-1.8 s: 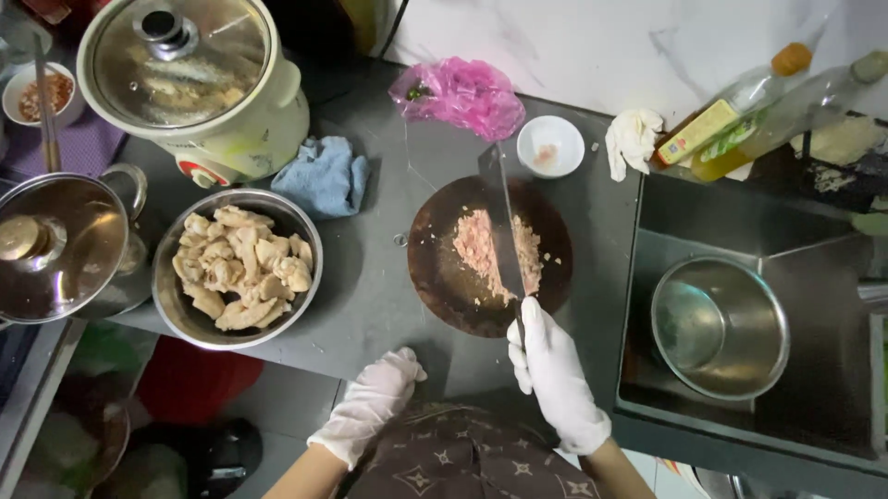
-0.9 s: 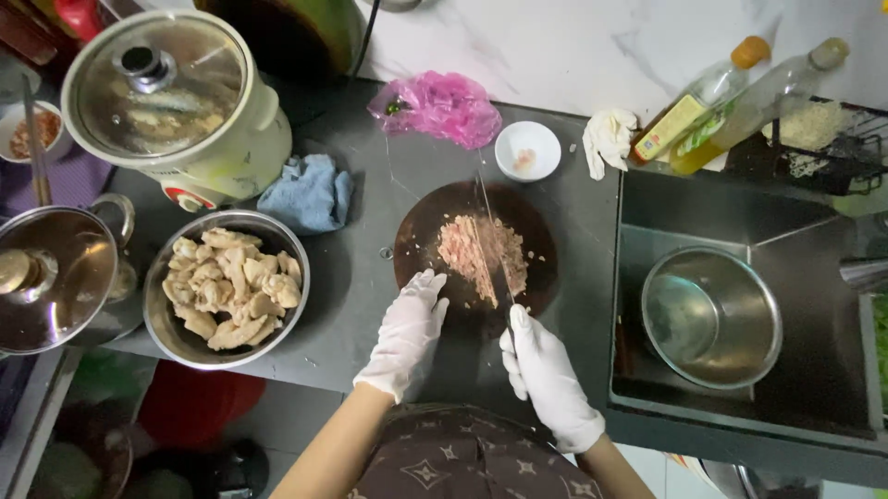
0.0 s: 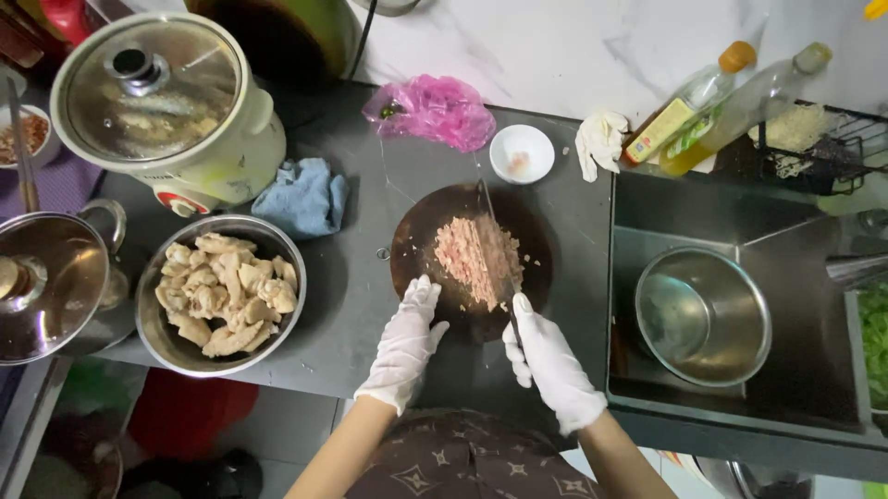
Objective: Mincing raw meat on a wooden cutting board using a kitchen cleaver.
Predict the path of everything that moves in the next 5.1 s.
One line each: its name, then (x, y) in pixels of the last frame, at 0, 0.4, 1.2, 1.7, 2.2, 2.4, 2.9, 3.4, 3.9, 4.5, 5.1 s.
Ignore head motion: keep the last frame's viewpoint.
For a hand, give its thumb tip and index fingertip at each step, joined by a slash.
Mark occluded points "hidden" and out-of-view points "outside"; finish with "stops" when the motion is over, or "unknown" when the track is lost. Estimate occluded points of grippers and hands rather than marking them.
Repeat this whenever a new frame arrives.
steel cleaver with dark handle: (498, 256) (483, 257) (504, 260) (507, 262) (586, 299) (596, 294) (603, 302) (545, 291) (491, 273) (516, 275) (491, 273)
pink minced raw meat: (477, 258) (477, 258) (477, 258) (477, 258) (485, 257) (487, 253) (480, 248) (474, 263) (461, 268) (460, 265) (471, 266)
left hand: (441, 329)/(437, 287) (439, 328)/(436, 286) (440, 327)/(436, 284) (441, 326)/(436, 282) (485, 329)/(494, 291) (530, 334)/(537, 324) (512, 278)/(512, 282) (432, 330)/(427, 287) (434, 323)/(427, 285) (457, 341)/(415, 267) (461, 348)/(412, 282)
right hand: (523, 296)/(512, 344) (510, 317)/(501, 359) (523, 311)/(514, 350) (525, 323)/(502, 340) (606, 363)/(568, 385) (609, 358)/(573, 377) (613, 370)/(575, 388) (574, 346)/(539, 375) (514, 329)/(500, 362) (525, 352)/(516, 356) (501, 337)/(510, 329)

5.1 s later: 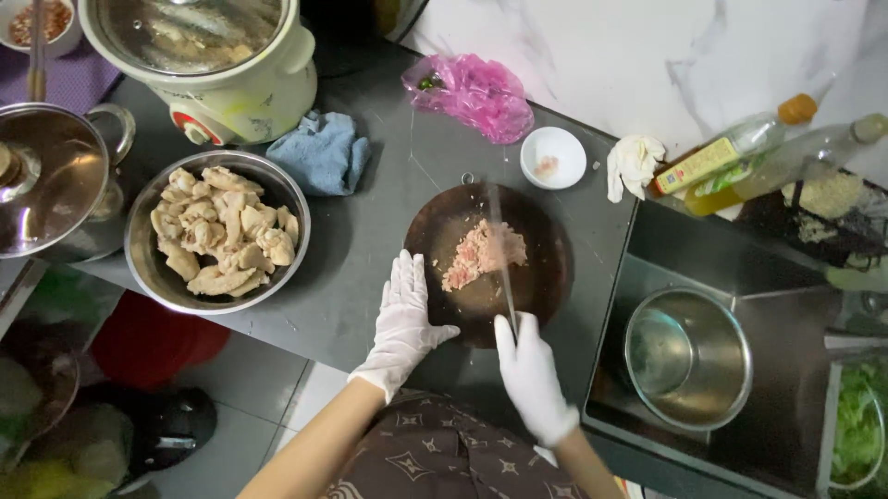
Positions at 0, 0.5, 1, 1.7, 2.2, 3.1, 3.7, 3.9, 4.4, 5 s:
steel cleaver with dark handle: (502, 263) (525, 245) (526, 259) (497, 257) (465, 265) (543, 287) (507, 277) (510, 285) (483, 274) (506, 275)
left hand: (451, 334)/(417, 258) (447, 333)/(417, 257) (450, 336)/(417, 253) (448, 340)/(416, 254) (446, 333)/(420, 253) (442, 267)/(453, 243) (458, 276)/(464, 249) (456, 285)/(465, 241) (416, 276)/(419, 248) (470, 285)/(464, 232)
right hand: (500, 328)/(509, 322) (536, 304)/(517, 330) (536, 307)/(527, 328) (512, 304)/(500, 335) (478, 328)/(478, 340) (561, 345)/(528, 365) (524, 333)/(509, 360) (527, 344)/(507, 368) (500, 342)/(494, 358) (513, 338)/(505, 362)

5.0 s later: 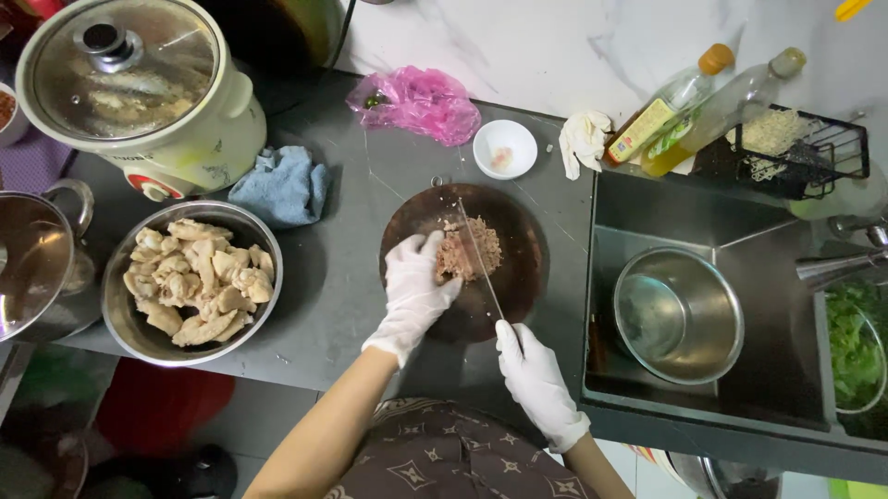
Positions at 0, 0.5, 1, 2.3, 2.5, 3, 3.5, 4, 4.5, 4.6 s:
steel cleaver with dark handle: (484, 269) (515, 261) (500, 272) (503, 280) (491, 281) (487, 299) (480, 250) (493, 269) (481, 295) (481, 295)
left hand: (455, 285)/(439, 235) (456, 272)/(451, 253) (447, 262)/(444, 251) (472, 294)/(477, 274) (475, 309)/(474, 278) (478, 303)/(482, 296) (472, 299)/(475, 292) (470, 297)/(478, 288) (467, 300)/(471, 287) (467, 300)/(470, 286)
right hand: (502, 329)/(499, 354) (534, 322)/(524, 348) (518, 330)/(509, 355) (529, 348)/(517, 366) (519, 357)/(515, 366) (518, 377)/(518, 380) (508, 295)/(496, 327) (520, 340)/(514, 354) (524, 363)/(522, 371) (525, 362)/(521, 375)

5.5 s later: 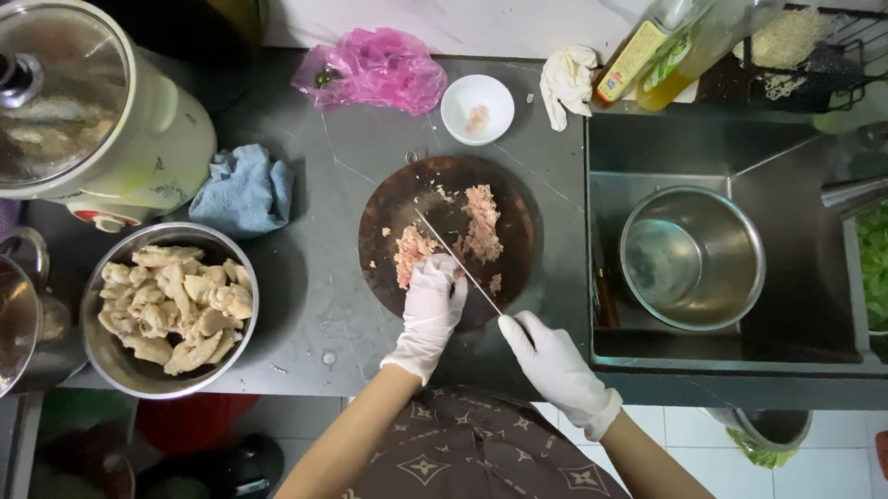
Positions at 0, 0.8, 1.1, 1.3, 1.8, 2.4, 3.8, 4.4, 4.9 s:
steel cleaver with dark handle: (459, 263) (491, 238) (466, 263) (473, 269) (466, 243) (492, 245) (486, 228) (473, 245) (472, 245)
pink minced raw meat: (448, 240) (450, 237) (449, 237) (451, 238) (453, 241) (425, 253) (446, 243) (449, 238) (449, 236)
left hand: (463, 281)/(462, 265) (468, 277)/(457, 248) (459, 274)/(464, 263) (461, 277)/(464, 266) (463, 274)/(466, 272) (472, 281)/(469, 278) (460, 279)/(455, 251) (446, 288)/(450, 275) (450, 280)/(451, 247)
right hand: (498, 321)/(505, 334) (526, 296)/(516, 331) (519, 336)/(516, 346) (523, 339)/(523, 356) (502, 291)/(507, 310) (533, 286)/(516, 325) (523, 277)/(511, 317) (513, 300)/(506, 333) (512, 301)/(503, 335)

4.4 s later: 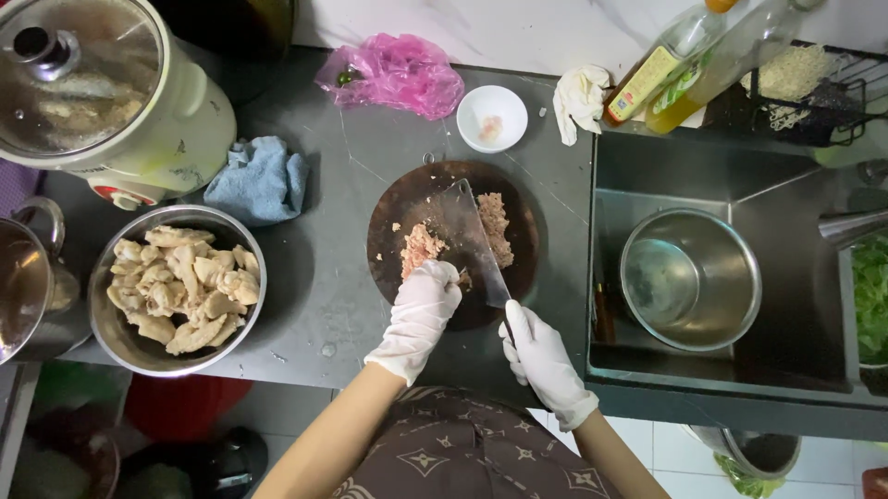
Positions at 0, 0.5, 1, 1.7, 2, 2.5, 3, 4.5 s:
steel cleaver with dark handle: (477, 249) (476, 249) (487, 253) (552, 264) (549, 266) (502, 238) (484, 230) (458, 252)
pink minced raw meat: (454, 243) (454, 240) (454, 238) (476, 244) (478, 250) (477, 251) (463, 260) (453, 256)
left hand: (448, 291)/(452, 279) (452, 283)/(455, 251) (433, 265)/(431, 271) (493, 264)/(508, 222) (482, 257)/(506, 215) (475, 254)/(478, 241) (431, 261)/(431, 243) (400, 287)/(389, 259)
right hand: (512, 305)/(504, 337) (511, 306)/(501, 338) (516, 313)/(510, 345) (581, 330)/(549, 353) (576, 334)/(548, 355) (522, 288)/(511, 323) (499, 285)/(493, 322) (489, 311)/(475, 349)

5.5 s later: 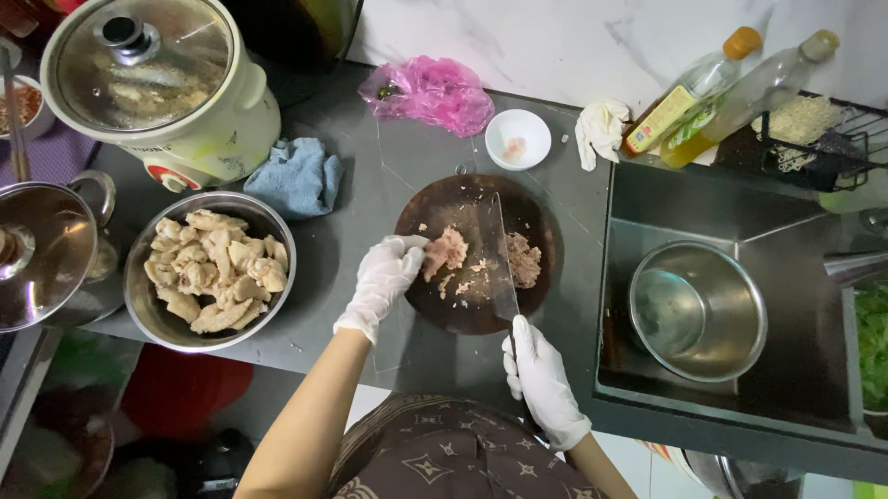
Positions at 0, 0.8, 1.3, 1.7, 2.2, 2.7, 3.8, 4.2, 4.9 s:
steel cleaver with dark handle: (499, 266) (472, 264) (453, 288) (446, 249) (470, 244) (449, 238) (444, 233) (434, 252) (443, 248)
left hand: (413, 254)/(423, 248) (411, 277)/(413, 264) (431, 278)/(434, 265) (432, 277)/(437, 273) (435, 262)/(429, 245) (435, 275)/(435, 270) (423, 277)/(415, 268) (422, 270)/(411, 272) (423, 270)/(410, 274)
right hand: (522, 320)/(503, 350) (505, 315)/(495, 348) (493, 352)/(496, 372) (469, 299)/(469, 318) (507, 294)/(495, 339) (457, 298)/(465, 313) (473, 288)/(468, 321) (460, 299)/(458, 319) (470, 303)/(461, 333)

